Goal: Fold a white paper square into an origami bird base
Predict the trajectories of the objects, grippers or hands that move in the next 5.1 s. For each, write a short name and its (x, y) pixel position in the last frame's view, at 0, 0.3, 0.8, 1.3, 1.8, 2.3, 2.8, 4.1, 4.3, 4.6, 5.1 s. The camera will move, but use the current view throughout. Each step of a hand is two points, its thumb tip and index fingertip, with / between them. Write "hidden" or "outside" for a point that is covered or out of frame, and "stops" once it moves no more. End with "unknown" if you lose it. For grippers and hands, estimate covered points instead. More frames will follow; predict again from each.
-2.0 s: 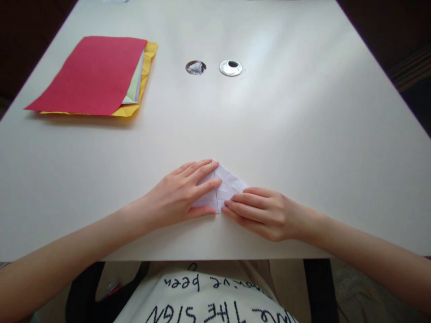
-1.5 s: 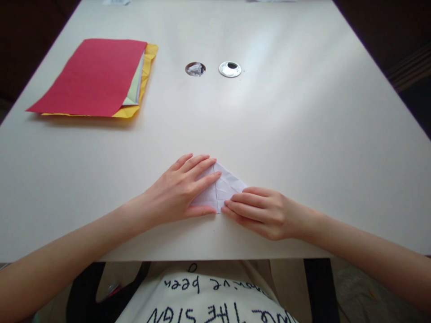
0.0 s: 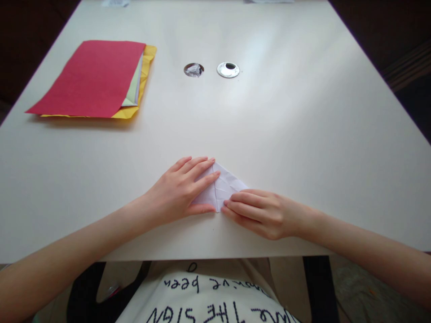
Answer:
white origami paper: (223, 189) (223, 189) (223, 189) (227, 191) (229, 195) (230, 193) (229, 192) (230, 192) (229, 193) (227, 202) (225, 204)
right hand: (238, 217)/(229, 213) (238, 217)/(229, 214) (236, 219)/(227, 215) (241, 225)/(231, 222) (241, 186)/(235, 190) (228, 173)/(237, 167) (245, 187)/(255, 178) (273, 207)/(279, 199) (275, 199)/(279, 195) (273, 182)/(278, 184) (268, 184)/(271, 187)

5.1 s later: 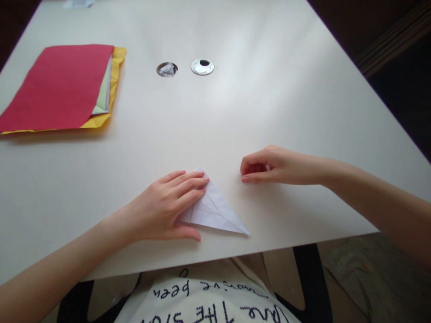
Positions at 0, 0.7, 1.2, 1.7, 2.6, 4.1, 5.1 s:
white origami paper: (206, 205) (185, 204) (195, 251) (194, 258) (206, 207) (201, 183) (189, 184)
left hand: (203, 231)/(206, 195) (172, 190)/(180, 195) (183, 221)/(191, 228) (185, 223)/(192, 232) (183, 229)/(197, 226) (190, 197)/(192, 171) (162, 186)/(138, 144)
right hand: (246, 180)/(251, 183) (228, 173)/(220, 168) (236, 177)/(235, 182) (242, 161)/(238, 185) (225, 166)/(210, 171) (206, 189)/(195, 159) (223, 180)/(204, 174)

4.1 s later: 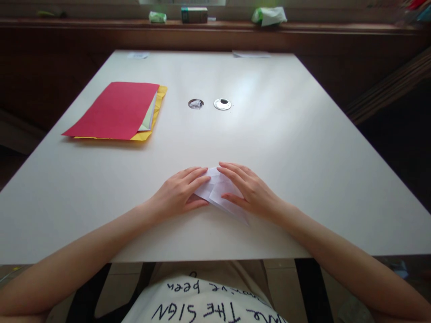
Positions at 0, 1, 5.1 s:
white origami paper: (218, 189) (213, 186) (214, 231)
left hand: (207, 200)/(211, 180) (195, 185)/(185, 155) (205, 194)/(202, 195)
right hand: (222, 194)/(217, 170) (236, 188)/(223, 181) unknown

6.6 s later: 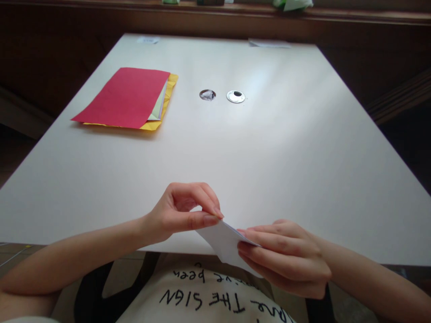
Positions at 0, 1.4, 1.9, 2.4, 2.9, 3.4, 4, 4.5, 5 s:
white origami paper: (225, 240) (225, 241) (225, 224) (225, 217) (219, 212) (218, 205) (226, 189) (233, 169) (228, 170)
left hand: (218, 221)/(221, 221) (217, 219)/(222, 220) (219, 185)/(219, 191) (222, 189)/(224, 194) (223, 192)/(219, 193) (221, 192)/(218, 193) (214, 178)/(212, 173) (219, 183)/(217, 195) (213, 180)/(206, 183)
right hand: (250, 252)/(248, 262) (252, 256)/(250, 266) (257, 204)/(242, 215) (247, 196)/(244, 206) (254, 193)/(250, 205) (237, 186)/(240, 195) (243, 176)/(247, 186) (251, 177)/(254, 181) (268, 164)/(261, 167)

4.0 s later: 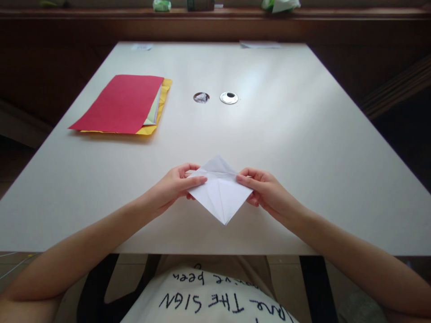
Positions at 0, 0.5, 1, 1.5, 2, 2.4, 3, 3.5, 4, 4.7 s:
white origami paper: (221, 188) (226, 169) (222, 170) (218, 203) (223, 231) (225, 225) (228, 227) (228, 228) (229, 229) (219, 244)
left hand: (208, 178)/(208, 173) (214, 183)/(213, 195) (207, 180)/(201, 184) (211, 189)/(209, 191) (221, 209)/(232, 207) (221, 210)/(227, 202) (219, 214)/(237, 207) (222, 216)/(238, 209) (221, 217)/(237, 213) (227, 216)/(227, 200)
right hand: (236, 175)/(241, 185) (244, 175)/(247, 179) (261, 162)/(254, 166) (234, 196)/(240, 196) (231, 203)/(230, 202) (232, 213)/(232, 210) (234, 217)/(236, 213) (232, 217)/(236, 214) (233, 214)/(235, 214) (231, 213)/(243, 221)

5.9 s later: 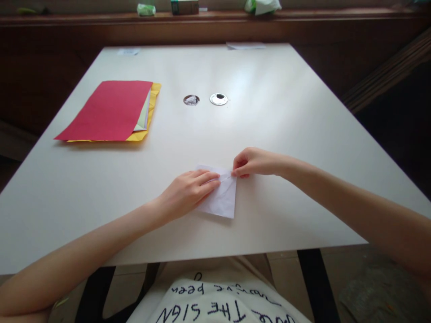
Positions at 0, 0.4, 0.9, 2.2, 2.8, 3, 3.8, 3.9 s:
white origami paper: (215, 192) (216, 191) (215, 189) (214, 188) (218, 182) stops
left hand: (211, 187)/(221, 181) (213, 181)/(224, 176) (204, 190)/(214, 185) (197, 209)/(196, 209) (202, 188)/(214, 180) (204, 187)/(214, 176) (207, 185)/(211, 162) (207, 185)/(212, 162)
right hand: (234, 175)/(238, 177) (232, 173)/(235, 174) (232, 172)/(235, 174) (233, 172)/(235, 174) (239, 172)/(245, 175) stops

